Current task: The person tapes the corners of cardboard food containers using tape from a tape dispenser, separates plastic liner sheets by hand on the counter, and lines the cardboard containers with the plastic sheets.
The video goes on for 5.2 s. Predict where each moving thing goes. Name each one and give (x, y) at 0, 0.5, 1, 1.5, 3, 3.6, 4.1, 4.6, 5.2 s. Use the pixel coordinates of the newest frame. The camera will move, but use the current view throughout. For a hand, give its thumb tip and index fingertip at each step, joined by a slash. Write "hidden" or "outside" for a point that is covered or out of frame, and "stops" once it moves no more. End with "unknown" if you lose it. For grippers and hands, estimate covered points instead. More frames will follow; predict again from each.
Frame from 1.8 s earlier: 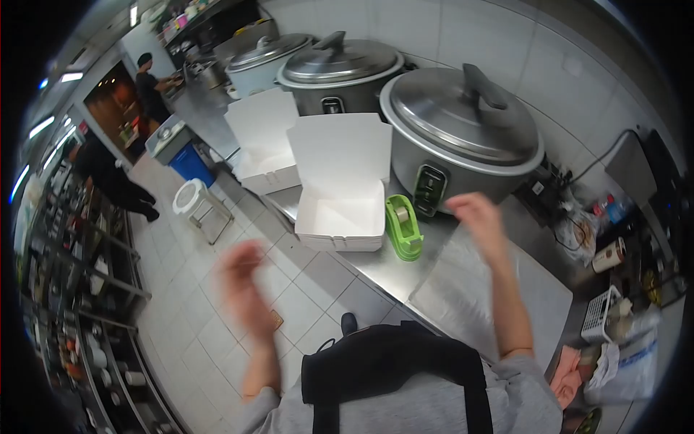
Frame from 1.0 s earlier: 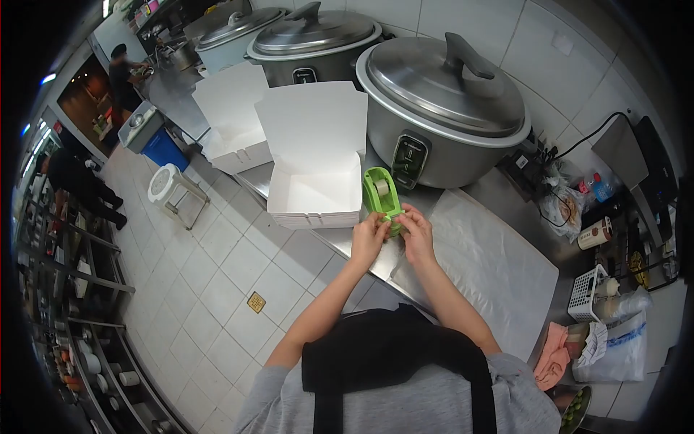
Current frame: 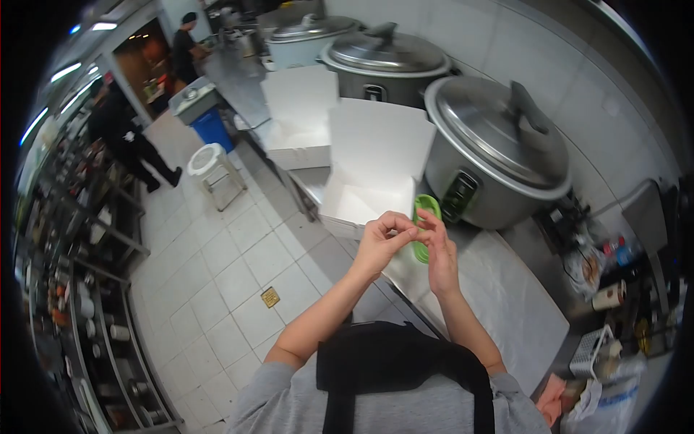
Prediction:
small piece of clear tape: (418, 229) (345, 172) (349, 172) (354, 184) (363, 197) hidden hidden hidden hidden
left hand: (415, 231)/(415, 225) (338, 166)/(342, 167) (343, 174)/(346, 170) (349, 184)/(353, 182) (344, 191)/(349, 190) (351, 205)/(358, 211) (381, 222)/(393, 213) (424, 291)/(429, 282) (412, 303)/(415, 296)
right hand: (441, 232)/(411, 232) (353, 192)/(347, 175) (352, 178)/(355, 173) (358, 186)/(359, 180) (372, 208)/(374, 209) (387, 191)/(397, 185) (554, 403)/(558, 403) (516, 327)/(517, 324) (442, 298)/(441, 299)

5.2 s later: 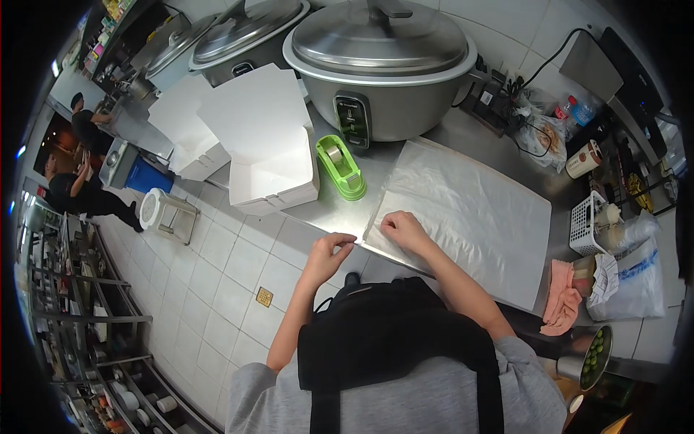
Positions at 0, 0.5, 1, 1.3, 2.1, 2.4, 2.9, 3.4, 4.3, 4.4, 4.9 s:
translucent plastic liner sheet: (461, 219) (468, 218) (472, 221) (465, 217) (468, 220) (470, 222) (468, 225) (471, 222) (468, 223) (471, 225) (476, 223)
left hand: (351, 246)/(353, 238) (395, 225)/(401, 218) (428, 227)/(434, 222) (441, 236)/(446, 231) (445, 246)/(452, 240) (448, 261)/(456, 253) (451, 272)/(460, 265) (499, 267)/(504, 265) (526, 273)/(522, 272) (522, 270)/(519, 270) (480, 254)/(479, 256)
right hand: (385, 228)/(386, 229) (403, 218)/(407, 222) (483, 254)/(485, 257) (487, 267)/(495, 266) (484, 278)/(499, 272) (492, 278)/(508, 275) (516, 300)/(532, 298) (532, 291)/(538, 288) (534, 294)/(538, 300) (546, 298)/(553, 301) (520, 260)/(525, 255)

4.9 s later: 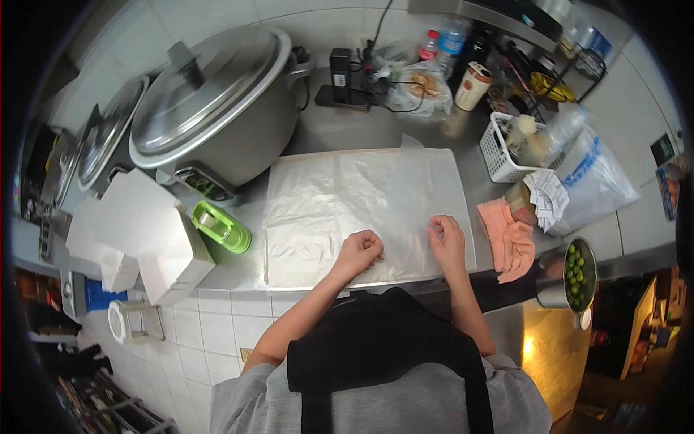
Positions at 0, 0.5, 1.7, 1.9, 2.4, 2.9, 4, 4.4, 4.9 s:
translucent plastic liner sheet: (374, 212) (366, 216) (361, 218) (364, 218) (376, 218) (374, 218) (369, 218) (370, 219) (376, 217)
left hand: (380, 247)/(380, 249) (344, 265)/(345, 268) (340, 267)/(339, 271) (332, 256)/(326, 256) (365, 242)/(360, 211) (353, 249)/(358, 220) (343, 275)/(342, 273) (343, 282)/(342, 277) (374, 240)/(359, 208)
right hand: (430, 230)/(434, 223) (386, 213)/(386, 197) unknown

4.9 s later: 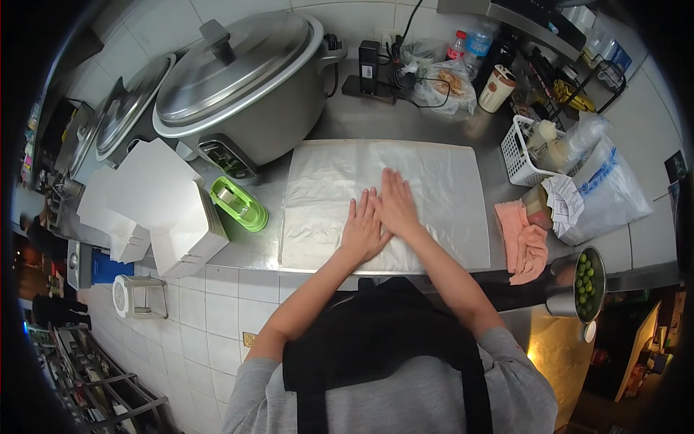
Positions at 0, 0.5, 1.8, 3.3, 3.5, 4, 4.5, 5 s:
translucent plastic liner sheet: (396, 206) (381, 204) (245, 236) (167, 232) (168, 232) (151, 236) (181, 229) (189, 228)
left hand: (392, 229)/(380, 196) (369, 195)/(351, 171) (226, 230)/(217, 191) (146, 253)/(141, 244) (147, 254)/(142, 244) (121, 250)/(104, 238) (178, 241)/(167, 217) (195, 253)/(179, 223)
right hand: (373, 197)/(388, 170) (392, 195)/(405, 165) (256, 187)/(258, 181) (214, 201)/(216, 192) (216, 201)/(217, 192) (196, 189)/(194, 173) (190, 232)/(179, 208) (201, 235)/(191, 210)

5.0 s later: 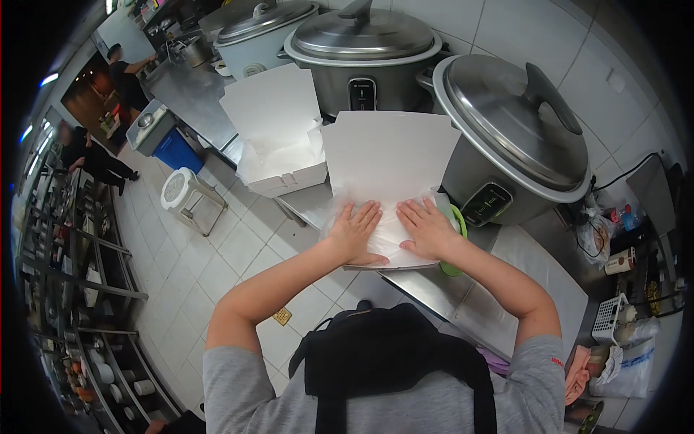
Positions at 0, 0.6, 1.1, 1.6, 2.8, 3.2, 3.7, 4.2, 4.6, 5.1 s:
white cardboard food container: (387, 191) (387, 191) (389, 196) (381, 169) (271, 132) (278, 131) stops
translucent plastic liner sheet: (388, 226) (388, 224) (384, 215) (368, 225) (267, 147) (283, 143) (280, 156) stops
left hand: (384, 258)/(378, 211) (385, 263)/(378, 212) (391, 247)/(386, 214) (312, 239)/(303, 200) (211, 169)/(215, 168) (291, 161)/(291, 149) (294, 170)/(293, 159) (376, 183)/(373, 161) (462, 280)/(456, 276) (461, 269)/(451, 270)
right hand: (402, 244)/(401, 210) (408, 252)/(398, 234) (415, 183)/(419, 175) (468, 86)/(458, 55) (278, 88)/(265, 76) (249, 75)/(228, 45) (561, 235)/(573, 209) (533, 292)/(531, 293) (455, 247)/(457, 251) (466, 267)/(469, 271)

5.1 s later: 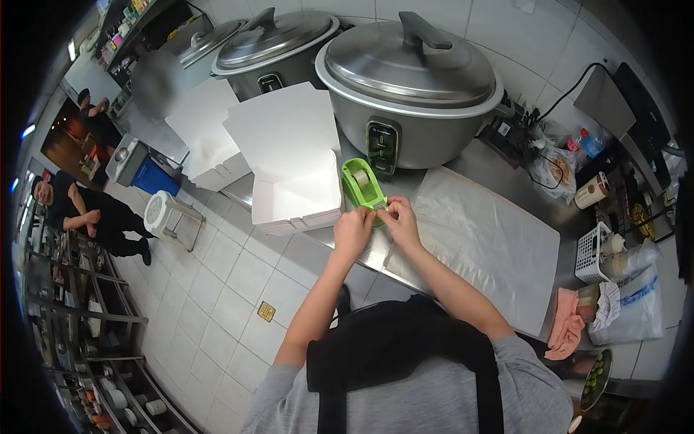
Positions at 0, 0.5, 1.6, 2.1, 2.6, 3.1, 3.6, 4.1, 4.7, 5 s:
small piece of clear tape: (378, 212) (388, 217) (328, 203) (321, 196) (283, 168) (297, 194) hidden hidden hidden hidden
left hand: (373, 214)/(366, 218) (379, 220)/(378, 221) (325, 204)/(327, 202) (316, 200)/(320, 197) (266, 176)/(267, 168) (281, 200)/(288, 200) (283, 199)/(291, 200) (285, 231)/(284, 226) (378, 280)/(376, 273) (382, 282)/(380, 274)
right hand: (380, 212)/(385, 216) (403, 206)/(382, 220) (336, 216)/(331, 199) (326, 194)/(330, 191) (285, 167)/(289, 166) (305, 195)/(308, 194) (300, 184)/(303, 168) (570, 304)/(576, 302) (543, 270)/(545, 267) (398, 275)/(401, 266)

